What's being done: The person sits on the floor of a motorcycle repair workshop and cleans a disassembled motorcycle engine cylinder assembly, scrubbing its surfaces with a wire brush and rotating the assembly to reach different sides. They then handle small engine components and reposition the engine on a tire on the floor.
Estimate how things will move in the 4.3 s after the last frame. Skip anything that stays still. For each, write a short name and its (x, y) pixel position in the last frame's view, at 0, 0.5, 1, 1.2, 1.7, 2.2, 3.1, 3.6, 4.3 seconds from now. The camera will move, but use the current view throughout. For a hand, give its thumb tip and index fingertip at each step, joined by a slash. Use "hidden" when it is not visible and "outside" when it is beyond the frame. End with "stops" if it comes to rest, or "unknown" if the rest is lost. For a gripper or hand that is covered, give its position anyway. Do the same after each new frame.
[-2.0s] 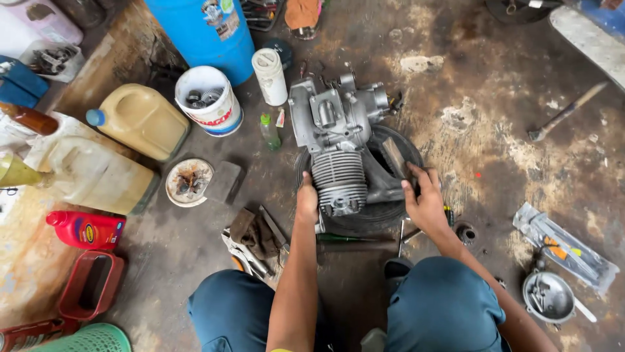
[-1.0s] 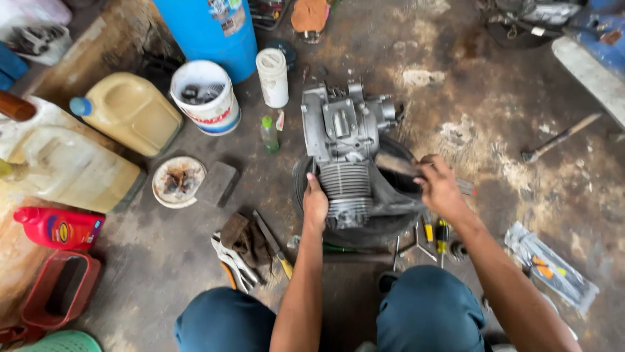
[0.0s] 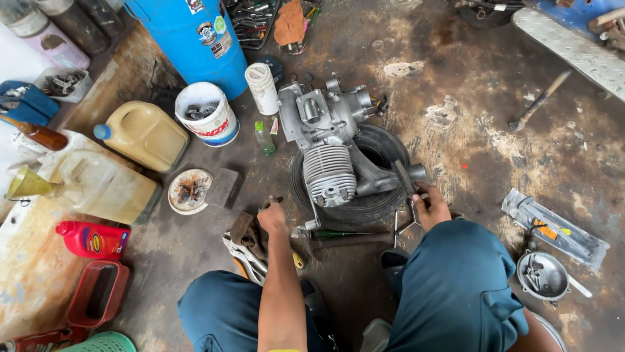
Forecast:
silver finned engine assembly: (326, 140) (326, 140) (326, 140) (326, 140) (326, 140) (317, 150) (352, 143) (351, 149) (348, 153)
wooden wire brush: (405, 182) (429, 197) (480, 141) (420, 191) (336, 262) (343, 257) stops
left hand: (267, 199)/(270, 207) (265, 190)/(268, 192) (272, 156)/(279, 161) (267, 143)/(269, 152) (258, 121)/(263, 134) (280, 97)/(273, 111) (312, 89)/(318, 102) (322, 110)/(306, 119) (281, 136)/(274, 141)
right hand: (416, 198)/(417, 185) (440, 205)/(441, 198) (488, 141)/(492, 133) (413, 216)/(406, 206) (342, 256)/(341, 253) (345, 177)/(339, 188) (426, 123)/(407, 140) (427, 128)/(412, 143) (447, 144)/(419, 150)

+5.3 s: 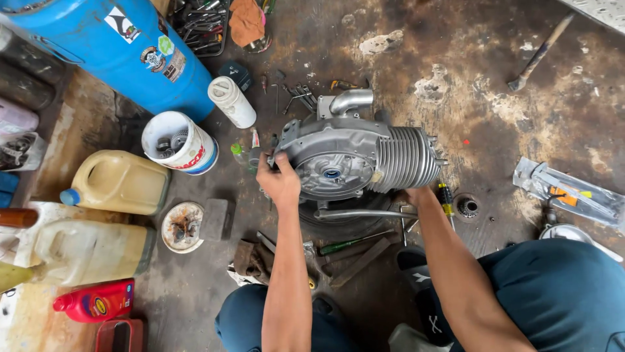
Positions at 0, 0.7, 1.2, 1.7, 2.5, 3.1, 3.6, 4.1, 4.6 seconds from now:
silver finned engine assembly: (352, 156) (347, 167) (317, 163) (331, 167) (392, 164) (322, 164) (251, 201) (245, 202) (244, 199)
left hand: (280, 153)/(279, 152) (261, 159)/(275, 161) (215, 177)/(230, 174) (238, 170)/(244, 163) (299, 167)/(310, 155) (229, 173)/(238, 166) (187, 211)/(194, 201) (173, 215)/(178, 204) (173, 218)/(176, 205)
right hand: (401, 179)/(407, 175) (429, 148)/(407, 155) (409, 119)/(396, 125) (421, 124)/(413, 127) (499, 132)/(486, 134) (415, 118)/(419, 126) (304, 166)/(308, 160) (302, 160)/(301, 171) (299, 149)/(304, 162)

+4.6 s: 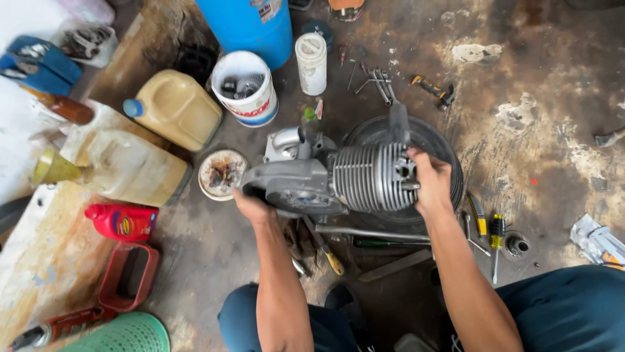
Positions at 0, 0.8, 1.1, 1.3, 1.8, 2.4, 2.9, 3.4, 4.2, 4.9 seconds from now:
silver finned engine assembly: (327, 178) (447, 174) (450, 181) (454, 177) (466, 175) (472, 176) (453, 176) (462, 175) (465, 180) (457, 174)
left hand: (244, 173)/(249, 162) (344, 152)/(350, 148) (360, 149)/(365, 143) (363, 144)/(366, 137) (376, 137)/(386, 135) (382, 131)/(399, 131) (363, 128)/(366, 127) (342, 132)/(362, 135) (386, 141)/(388, 139) (382, 135)/(362, 138)
right hand: (407, 147)/(404, 161) (559, 171)/(558, 182) (545, 188)/(534, 192) (554, 179)/(537, 180) (573, 197)/(522, 186) (568, 210)/(528, 200) (564, 210)/(532, 198) (570, 200)/(537, 195) (584, 200)/(544, 189) (543, 145)/(547, 133)

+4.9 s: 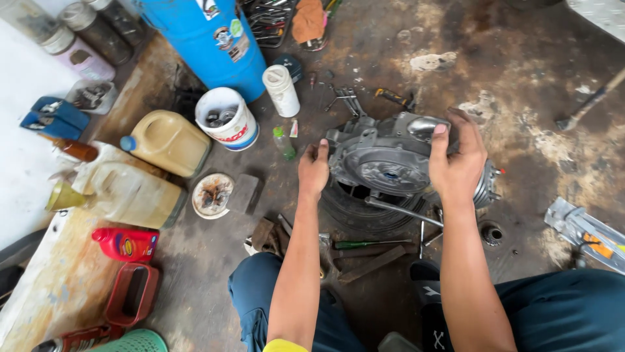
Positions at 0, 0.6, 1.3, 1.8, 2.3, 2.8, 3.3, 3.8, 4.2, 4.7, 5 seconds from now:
white plastic bucket of parts: (227, 118) (227, 118) (242, 119) (229, 117) (231, 128) (242, 149) stops
black rubber coupling with metal clamp: hidden hidden (138, 84) (138, 84) (138, 84) (168, 99) (197, 114) (225, 129) (335, 153) (463, 125) (484, 111)
small dark engine part: hidden hidden hidden hidden hidden hidden hidden (238, 150) (334, 168) (388, 116) (394, 119)
left hand: (327, 137)/(318, 143) (273, 126)/(270, 128) (224, 135)/(230, 150) (230, 125)/(231, 141) (228, 142)/(235, 155) (217, 142)/(207, 139) (225, 146)/(214, 132) (254, 165)/(251, 141) (340, 175)/(354, 159) (409, 108)/(407, 95) (409, 126)/(411, 107)
right hand: (441, 125)/(444, 115) (294, 173)/(290, 169) (287, 158)/(282, 159) (279, 150)/(275, 151) (280, 158)/(277, 160) (271, 151)/(266, 151) (273, 146)/(267, 145) (264, 157)/(267, 140) (355, 184)/(356, 183) (459, 151)/(474, 131) (461, 147)/(467, 121)

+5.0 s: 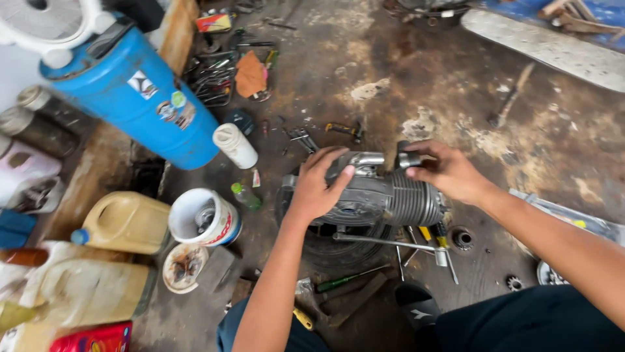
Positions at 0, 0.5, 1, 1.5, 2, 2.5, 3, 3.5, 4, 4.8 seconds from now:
black rubber coupling with metal clamp: (406, 156) (396, 157) (393, 159) (390, 158) stops
small dark engine part: (333, 168) (345, 166) (347, 166) (348, 166) (347, 166) (348, 166) (347, 167) (346, 167) (346, 168) (340, 166)
left hand: (351, 171)/(348, 151) (358, 163)/(360, 148) (356, 164)/(361, 151) (355, 163)/(362, 151) (355, 164)/(362, 152) (355, 164)/(364, 152) (354, 165)/(364, 153) (352, 166)/(362, 153) (352, 166)/(363, 153) (346, 164)/(358, 151)
right hand: (408, 176)/(407, 150) (395, 169)/(391, 150) (393, 167)/(390, 151) (391, 163)/(388, 150) (395, 147)/(390, 152) (391, 158)/(387, 153) (392, 150)/(385, 156) (396, 167)/(387, 148) (393, 173)/(389, 149) (395, 169)/(389, 152)

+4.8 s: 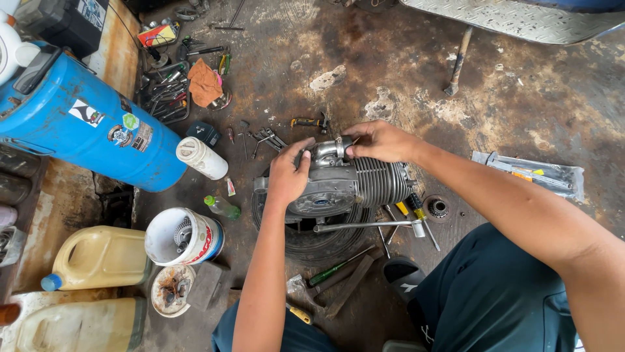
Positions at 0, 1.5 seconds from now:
small dark engine part: (299, 158) (327, 189)
left hand: (305, 156)/(313, 141) (348, 176)/(348, 173)
right hand: (352, 151)/(345, 137) (425, 145)/(420, 137)

